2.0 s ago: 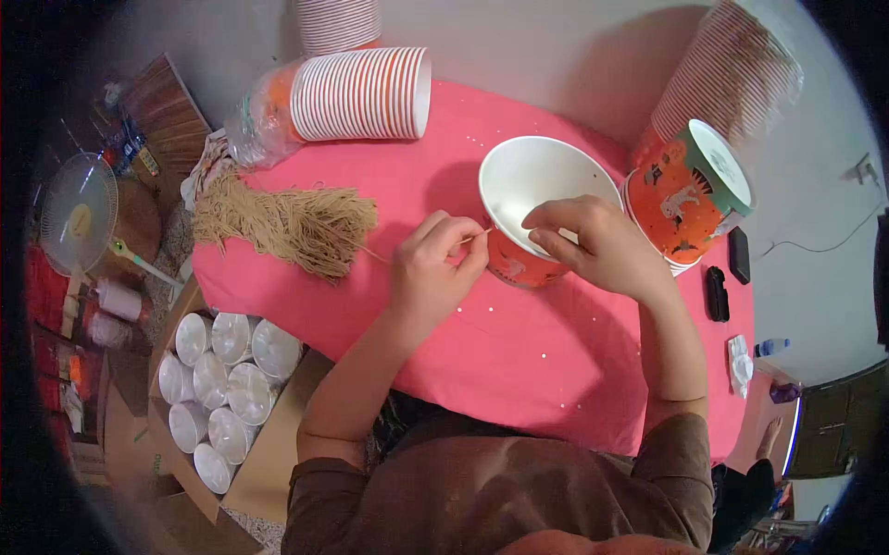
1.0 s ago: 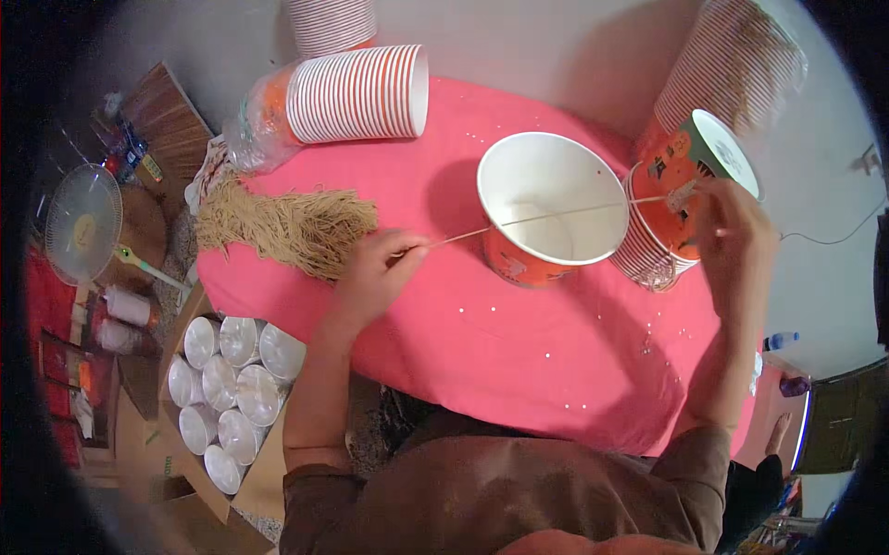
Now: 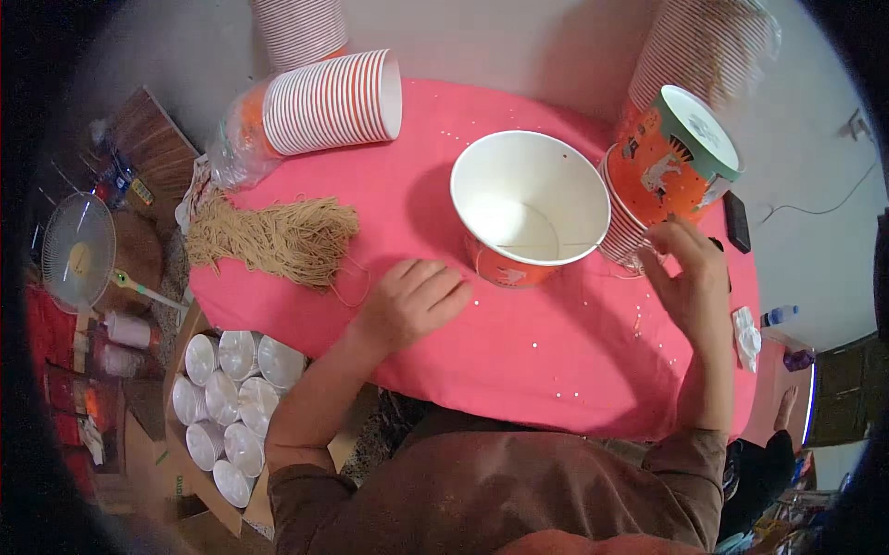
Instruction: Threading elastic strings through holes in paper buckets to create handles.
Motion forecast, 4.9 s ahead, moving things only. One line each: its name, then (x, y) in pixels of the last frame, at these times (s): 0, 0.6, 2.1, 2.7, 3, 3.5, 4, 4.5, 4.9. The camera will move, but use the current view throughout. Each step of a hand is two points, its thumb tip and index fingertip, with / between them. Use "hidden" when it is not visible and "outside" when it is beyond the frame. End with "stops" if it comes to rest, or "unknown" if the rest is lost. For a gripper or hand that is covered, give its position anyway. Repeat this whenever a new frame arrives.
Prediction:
tan elastic string: (556, 246) (543, 243) (522, 231) (485, 204) (500, 209) (478, 225) (483, 226) (486, 231) (487, 232)
left hand: (448, 301)/(467, 283) (480, 284)/(494, 277) (488, 216)/(491, 206) (455, 190)/(470, 196) (459, 215)/(467, 207) (466, 228)/(469, 225) (464, 223)/(466, 215) (467, 222)/(468, 218) (462, 216)/(473, 221)
right hand: (650, 254)/(658, 236) (599, 258)/(599, 234) (496, 179)/(490, 169) (501, 214)/(503, 201) (528, 198)/(531, 187) (484, 228)/(494, 214) (478, 214)/(489, 221) (480, 218)/(496, 224) (494, 221)/(491, 214)

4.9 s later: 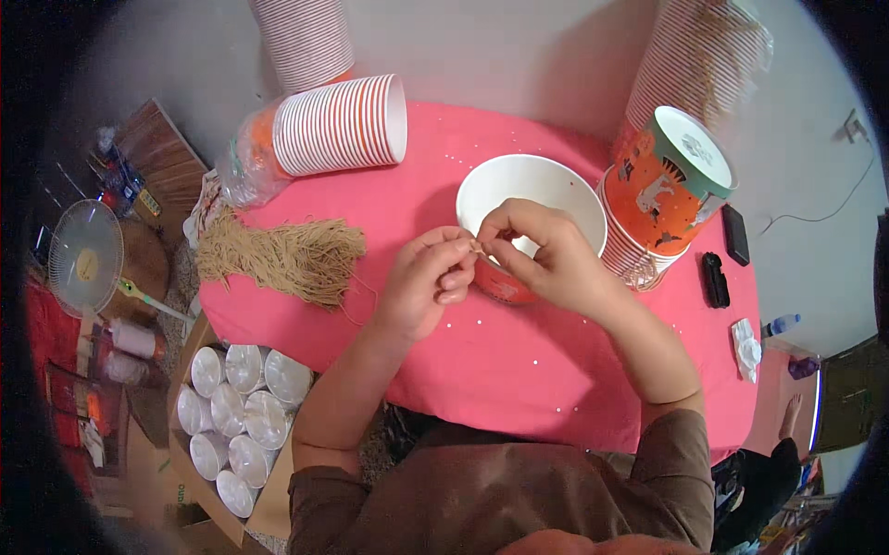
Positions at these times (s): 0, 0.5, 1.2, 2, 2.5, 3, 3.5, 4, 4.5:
orange printed paper bucket: (529, 226) (529, 226) (529, 226) (517, 212) (503, 190) (501, 191) (501, 191) (496, 195) (511, 194)
tan elastic string: (485, 257) (484, 240) (481, 241) (518, 209) (505, 170) (519, 158) (484, 194) (519, 176) (518, 179)
left hand: (461, 241)/(471, 246) (464, 241)/(473, 242) (471, 252)/(472, 238) (486, 298)/(492, 270) (428, 211)/(432, 193) (481, 257)/(497, 264) (509, 246)/(513, 238) (453, 243)/(457, 225) (489, 264)/(494, 246)
right hand: (491, 246)/(488, 240) (497, 237)/(501, 225) (510, 254)/(503, 229) (570, 208)/(566, 182) (548, 209)/(539, 201) (570, 152)/(561, 137) (533, 253)/(522, 220) (553, 212)/(559, 205) (534, 233)/(537, 225)

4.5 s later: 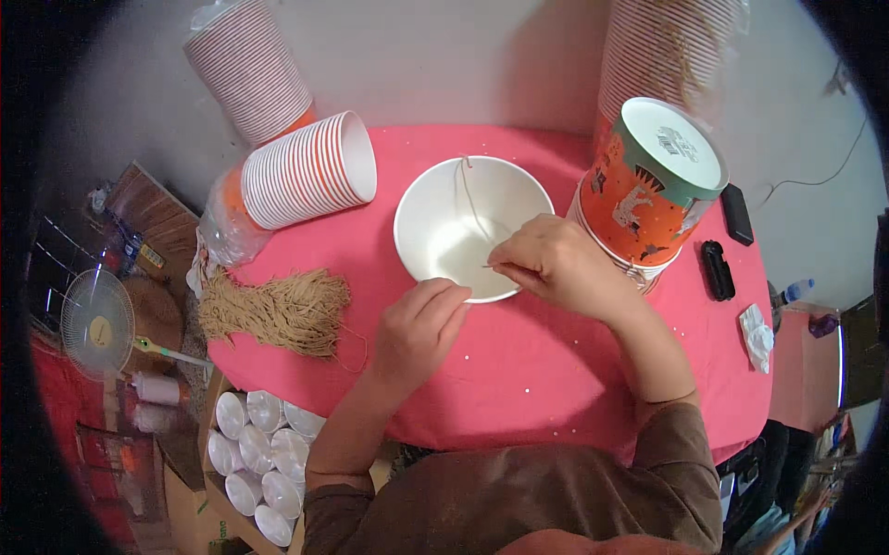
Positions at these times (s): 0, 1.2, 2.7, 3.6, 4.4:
orange printed paper bucket: (474, 230) (489, 235) (507, 294) stops
tan elastic string: (475, 216) (477, 227) (519, 272) (478, 320) (464, 304)
left hand: (462, 306)/(463, 289) (463, 327)/(470, 311) (426, 322)/(433, 325) (452, 323)/(456, 316) (456, 310)/(461, 310)
right hand: (501, 272)/(502, 263) (492, 310)/(497, 299) (513, 345)/(506, 326) (499, 320)/(495, 310) (483, 308)/(481, 300)

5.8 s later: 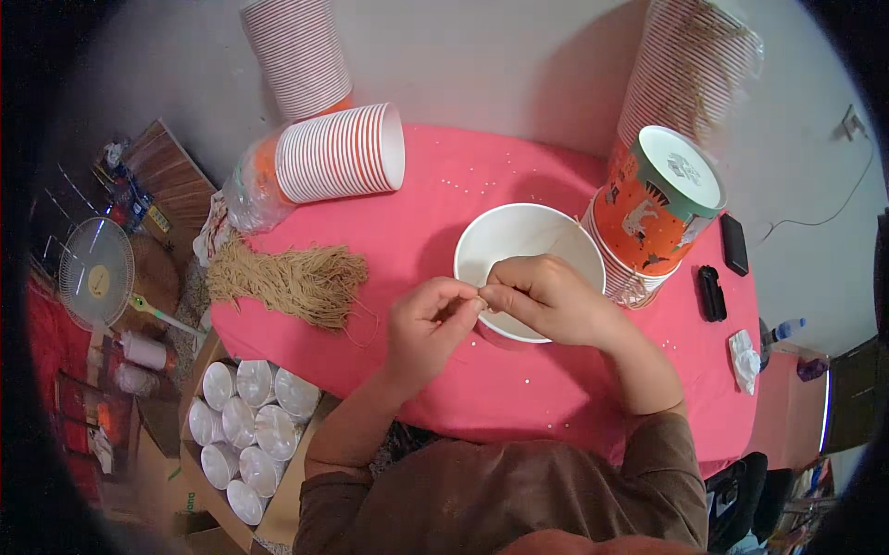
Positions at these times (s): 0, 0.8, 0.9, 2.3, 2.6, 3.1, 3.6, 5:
orange printed paper bucket: (528, 273) (528, 273) (528, 273) (519, 269) (525, 270) (510, 265) (674, 143) (668, 195)
tan elastic string: (483, 294) (481, 294) (482, 295) (511, 273) (537, 273) (533, 275) hidden hidden
left hand: (471, 304)/(471, 300) (462, 294)/(472, 291) (463, 295)/(472, 292) (466, 304)/(461, 306) (472, 324)/(472, 317) (465, 285)/(450, 262) (471, 237)/(471, 215) (391, 148)/(378, 137)
right hand: (487, 296)/(502, 300) (493, 301)/(492, 292) (494, 300)/(493, 290) (555, 276)/(551, 251) (586, 260)/(586, 242) (604, 335)/(599, 310) (766, 150)/(761, 128) (571, 226)/(564, 197)

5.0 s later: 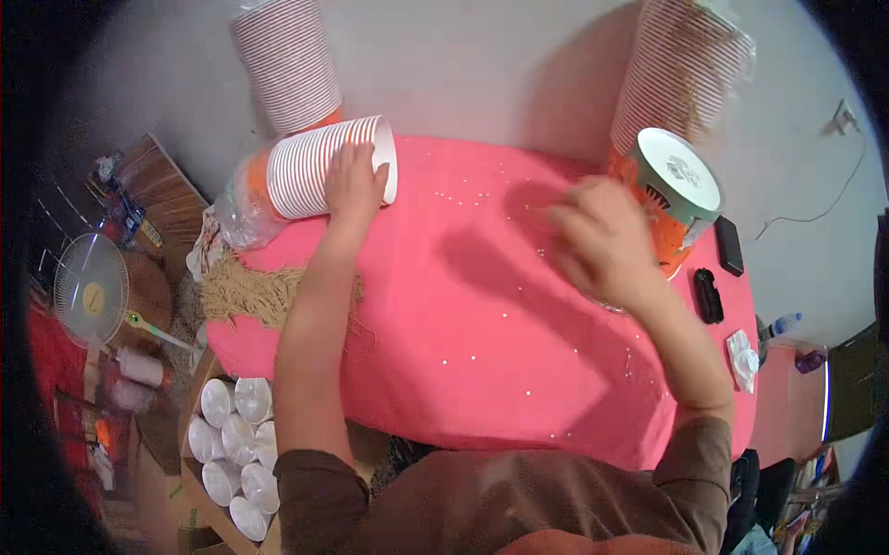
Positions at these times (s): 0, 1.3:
stack of paper buckets in plastic sleeve: (313, 173) (337, 180)
left hand: (384, 161)/(370, 149) (360, 171)/(346, 144)
right hand: (569, 239)/(562, 210) (391, 251)/(397, 243)

